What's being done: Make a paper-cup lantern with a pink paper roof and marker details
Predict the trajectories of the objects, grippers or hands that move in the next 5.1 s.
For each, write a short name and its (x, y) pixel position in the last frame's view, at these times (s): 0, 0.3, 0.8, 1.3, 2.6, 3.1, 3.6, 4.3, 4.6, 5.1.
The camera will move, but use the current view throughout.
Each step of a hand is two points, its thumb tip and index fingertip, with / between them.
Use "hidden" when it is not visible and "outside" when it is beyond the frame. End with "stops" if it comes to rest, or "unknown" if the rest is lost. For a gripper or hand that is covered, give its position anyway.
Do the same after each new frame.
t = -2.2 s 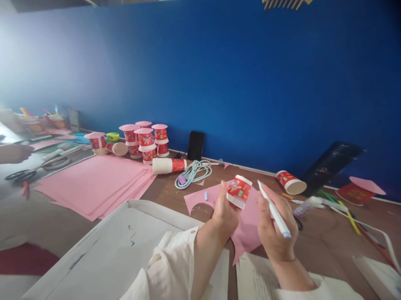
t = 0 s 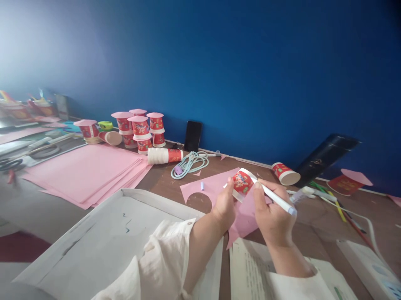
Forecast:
white marker pen: (276, 198) (273, 198) (268, 198) (265, 198) (281, 195) (280, 195) (280, 195) (283, 196) stops
right hand: (258, 186)/(259, 183) (255, 186)/(256, 183) (253, 188)/(253, 184) (251, 187)/(251, 185) (260, 185)/(262, 181) stops

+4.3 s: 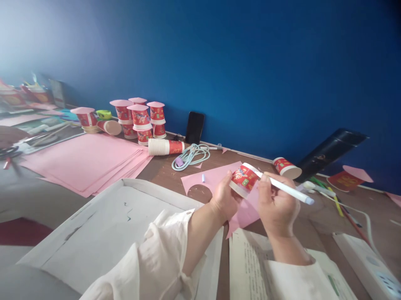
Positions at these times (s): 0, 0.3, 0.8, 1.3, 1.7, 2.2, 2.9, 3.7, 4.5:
white marker pen: (286, 188) (286, 189) (287, 189) (287, 189) (286, 189) (287, 190) (283, 190) (276, 189) (273, 189)
right hand: (264, 178)/(265, 175) (264, 178)/(265, 175) (264, 178)/(265, 175) (264, 178)/(266, 176) (263, 179)/(265, 176) (264, 178)/(266, 177) (261, 179)/(262, 177) (257, 180)/(258, 179) (254, 181)/(255, 180)

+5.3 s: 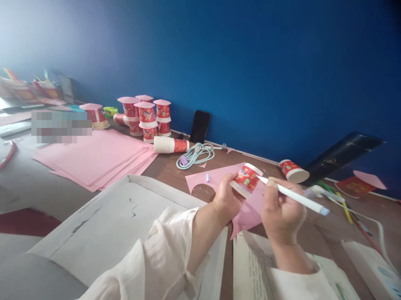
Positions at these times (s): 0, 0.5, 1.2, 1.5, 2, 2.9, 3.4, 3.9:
white marker pen: (293, 196) (283, 193) (280, 192) (282, 192) (282, 192) (284, 193) (291, 194) (290, 194)
right hand: (271, 183)/(270, 181) (262, 182)/(264, 180) (261, 181)/(262, 180) (261, 182)/(263, 181) (262, 182)/(263, 181) (264, 183)/(265, 181) (267, 183)/(269, 180) (268, 182)/(268, 180)

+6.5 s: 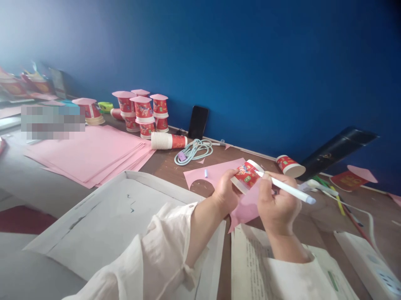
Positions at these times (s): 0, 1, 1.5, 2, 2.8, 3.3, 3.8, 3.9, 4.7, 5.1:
white marker pen: (286, 187) (281, 187) (291, 186) (281, 190) (279, 184) (283, 193) (278, 190) stops
right hand: (266, 177)/(266, 175) (262, 177)/(262, 176) (285, 172)/(284, 166) (269, 170)/(260, 164) (271, 172)/(272, 166) (267, 179)/(269, 171) (261, 177)/(263, 172) stops

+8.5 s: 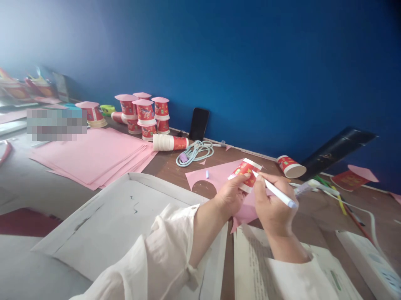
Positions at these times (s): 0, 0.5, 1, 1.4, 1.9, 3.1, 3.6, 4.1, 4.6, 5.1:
red patterned paper cup: (246, 175) (245, 175) (245, 174) (248, 175) (257, 182) (247, 176) (247, 177) stops
white marker pen: (274, 189) (273, 191) (271, 191) (295, 191) (292, 191) (286, 188) stops
right hand: (260, 178)/(260, 175) (258, 179)/(258, 176) (256, 179)/(257, 177) (281, 175)/(281, 168) (273, 169)/(272, 169) (265, 177)/(265, 170) stops

